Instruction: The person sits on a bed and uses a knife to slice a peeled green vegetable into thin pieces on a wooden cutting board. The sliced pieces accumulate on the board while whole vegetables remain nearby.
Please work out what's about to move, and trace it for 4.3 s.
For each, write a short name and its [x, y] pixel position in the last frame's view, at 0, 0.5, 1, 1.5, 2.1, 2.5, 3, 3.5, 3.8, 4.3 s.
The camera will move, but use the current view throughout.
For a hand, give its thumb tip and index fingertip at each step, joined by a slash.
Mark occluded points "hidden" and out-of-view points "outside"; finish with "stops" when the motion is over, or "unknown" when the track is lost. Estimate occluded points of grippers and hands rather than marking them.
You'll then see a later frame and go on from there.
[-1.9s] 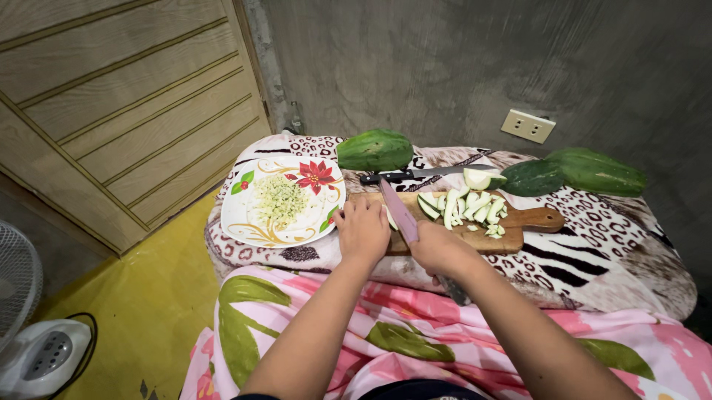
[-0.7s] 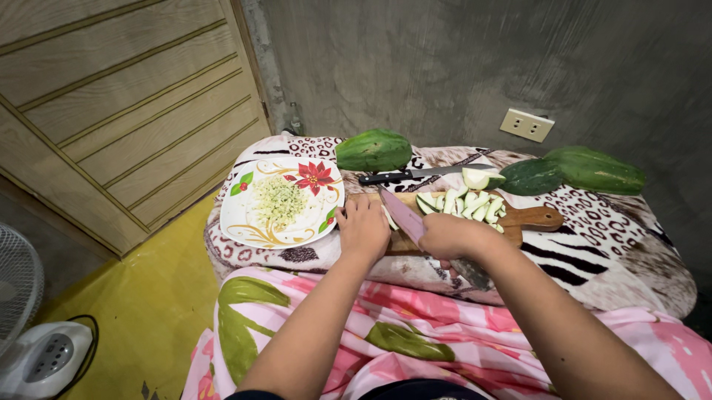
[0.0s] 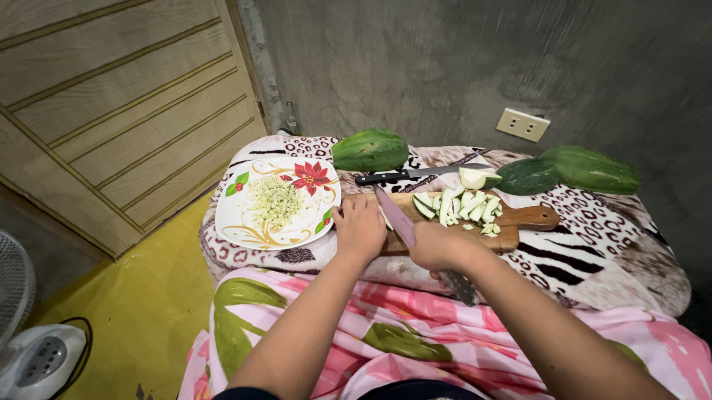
pink-bladed kitchen knife: [403, 226] [398, 222] [391, 216] [410, 203] [401, 219] [399, 211] [402, 217] stops
left hand: [379, 216]/[374, 210] [380, 214]/[373, 210] [379, 217]/[372, 208] [381, 211]/[373, 212] [381, 212]/[374, 211] [380, 211]/[374, 212] [376, 224]/[373, 209] [388, 225]/[381, 209] [394, 223]/[382, 204] [388, 224]/[383, 207]
right hand: [423, 249]/[425, 254] [417, 252]/[420, 248] [407, 244]/[407, 240] [422, 224]/[418, 217] [411, 238]/[413, 243] [412, 231]/[414, 234] [419, 237]/[423, 241] stops

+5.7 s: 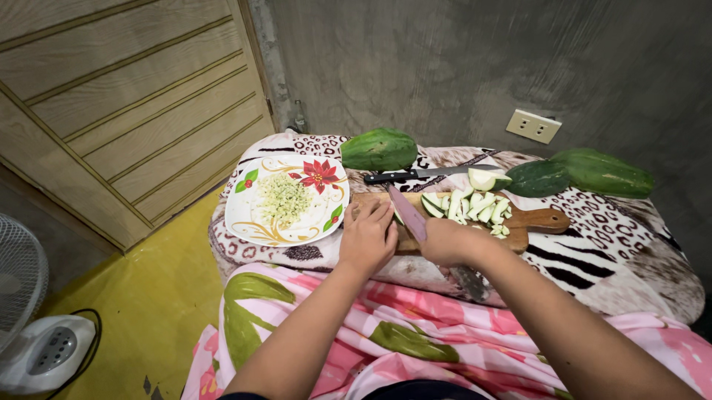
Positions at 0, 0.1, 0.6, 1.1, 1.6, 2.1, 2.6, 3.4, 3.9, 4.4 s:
pink-bladed kitchen knife: [413, 220] [412, 220] [407, 218] [403, 213] [399, 205] [410, 201] [423, 222] [420, 201] [412, 211] [412, 211]
left hand: [394, 227]/[391, 208] [394, 226]/[391, 208] [394, 227]/[390, 208] [394, 227]/[391, 209] [394, 227]/[390, 208] [390, 222]/[388, 207] [396, 209]/[394, 206] [371, 198]/[364, 199] [385, 219]/[383, 204] [395, 225]/[386, 205]
right hand: [431, 245]/[436, 254] [430, 246]/[434, 254] [427, 249]/[431, 257] [419, 247]/[422, 245] [402, 231]/[413, 236] [425, 225]/[427, 220] [435, 246]/[448, 223] [429, 227]/[430, 223] [424, 230]/[434, 235] [427, 230]/[433, 232]

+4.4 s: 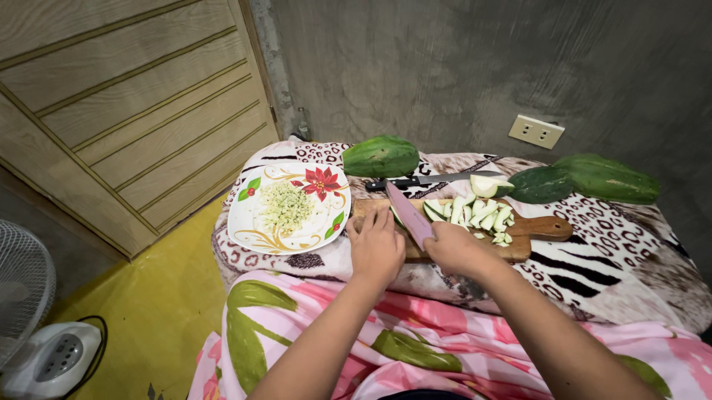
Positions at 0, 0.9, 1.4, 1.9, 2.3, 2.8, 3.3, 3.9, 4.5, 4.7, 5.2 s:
pink-bladed kitchen knife: [414, 221] [418, 221] [420, 222] [418, 224] [415, 224] [410, 224] [406, 222] [406, 213] [426, 220] stops
left hand: [397, 235]/[387, 215] [396, 232]/[387, 212] [395, 231]/[386, 212] [395, 231]/[387, 212] [396, 232]/[387, 213] [396, 233]/[387, 214] [395, 233]/[387, 215] [394, 234]/[387, 213] [389, 194]/[383, 172] [404, 218]/[400, 201] [382, 186]/[376, 187]
right hand: [429, 240]/[435, 242] [438, 241]/[444, 247] [439, 243]/[447, 250] [437, 247]/[446, 256] [432, 249]/[438, 248] [431, 251]/[433, 247] [428, 252]/[430, 249] [414, 236]/[412, 238] [448, 245]/[457, 217] [452, 251]/[455, 221] [461, 254]/[467, 227]

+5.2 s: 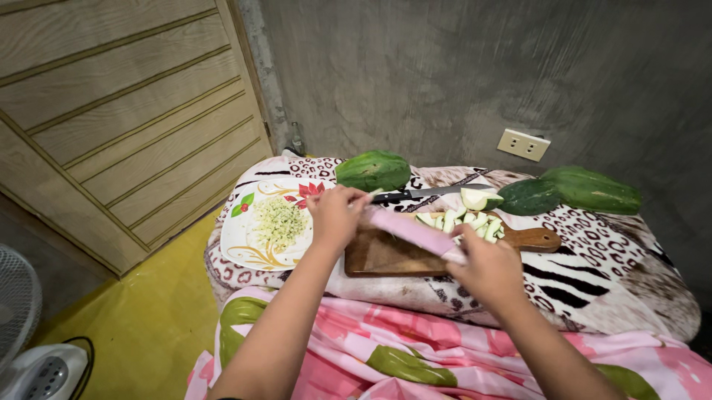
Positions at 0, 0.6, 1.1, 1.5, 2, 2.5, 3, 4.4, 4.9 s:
pink-bladed kitchen knife: [418, 234] [446, 210] [444, 211] [436, 212] [407, 208] [411, 203] [415, 223] [405, 233] [405, 229]
thin pale papaya strip: [401, 227] [407, 234] [379, 230] [359, 227] [360, 229] hidden hidden [358, 225] [358, 225]
left hand: [371, 199]/[366, 200] [401, 241]/[401, 228] [401, 230]/[392, 220] [365, 217]/[346, 216] [361, 219]/[340, 220] [392, 225]/[371, 225] [392, 228]/[375, 230] [399, 250]/[390, 229] [400, 251]/[392, 232]
right hand: [450, 265]/[455, 238] [467, 246]/[482, 226] [462, 246]/[477, 228] [455, 247]/[468, 230] [414, 235]/[418, 234] [418, 234]/[418, 240] [421, 249]/[420, 250] [418, 258]/[414, 227] [422, 259]/[415, 222]

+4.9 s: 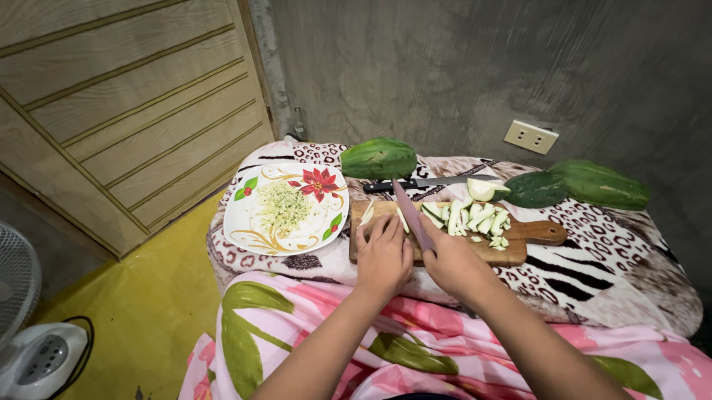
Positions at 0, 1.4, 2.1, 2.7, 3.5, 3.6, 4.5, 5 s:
pink-bladed kitchen knife: [414, 220] [403, 216] [398, 203] [414, 221] [441, 190] [441, 190] [449, 186] [473, 189]
green-skinned papaya slice: [403, 220] [401, 222] [398, 215] [397, 216] [391, 206] [374, 202] [371, 213] [371, 213]
left hand: [407, 243]/[399, 223] [408, 247]/[399, 224] [406, 249]/[399, 223] [400, 248]/[396, 223] [388, 210]/[385, 204] [372, 200]/[372, 195] [358, 205]/[352, 212] [427, 220]/[433, 202]
right hand: [430, 252]/[424, 213] [416, 251]/[418, 218] [412, 240]/[410, 207] [431, 250]/[425, 212] [448, 228]/[453, 193] [448, 228]/[453, 192] [455, 225]/[462, 192] [477, 215]/[478, 189]

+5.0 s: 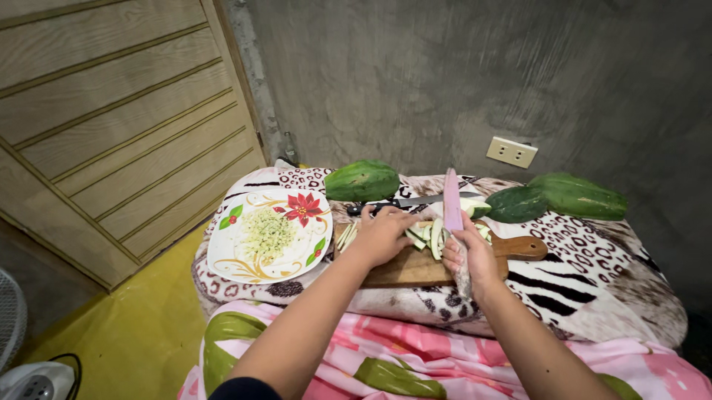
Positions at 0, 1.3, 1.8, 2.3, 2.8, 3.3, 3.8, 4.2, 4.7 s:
pink-bladed kitchen knife: [453, 207] [407, 224] [407, 248] [401, 241] [400, 243] [401, 245] [395, 236] [391, 231] [397, 223]
green-skinned papaya slice: [415, 236] [387, 241] [388, 236] [388, 238] [387, 239] [388, 240] [388, 241] [386, 241] [386, 235]
left hand: [410, 239]/[415, 221] [388, 254]/[377, 231] [387, 251]/[378, 226] [387, 256]/[383, 235] [390, 258]/[384, 237] [391, 259]/[384, 237] [392, 259]/[385, 237] [391, 260]/[384, 237] [386, 256]/[382, 235]
right hand: [458, 233]/[459, 207] [422, 256]/[423, 220] [424, 283]/[416, 243] [418, 270]/[411, 234] [419, 272]/[413, 240] [417, 272]/[408, 237] [411, 268]/[405, 236] [406, 268]/[403, 232] [410, 253]/[408, 220]

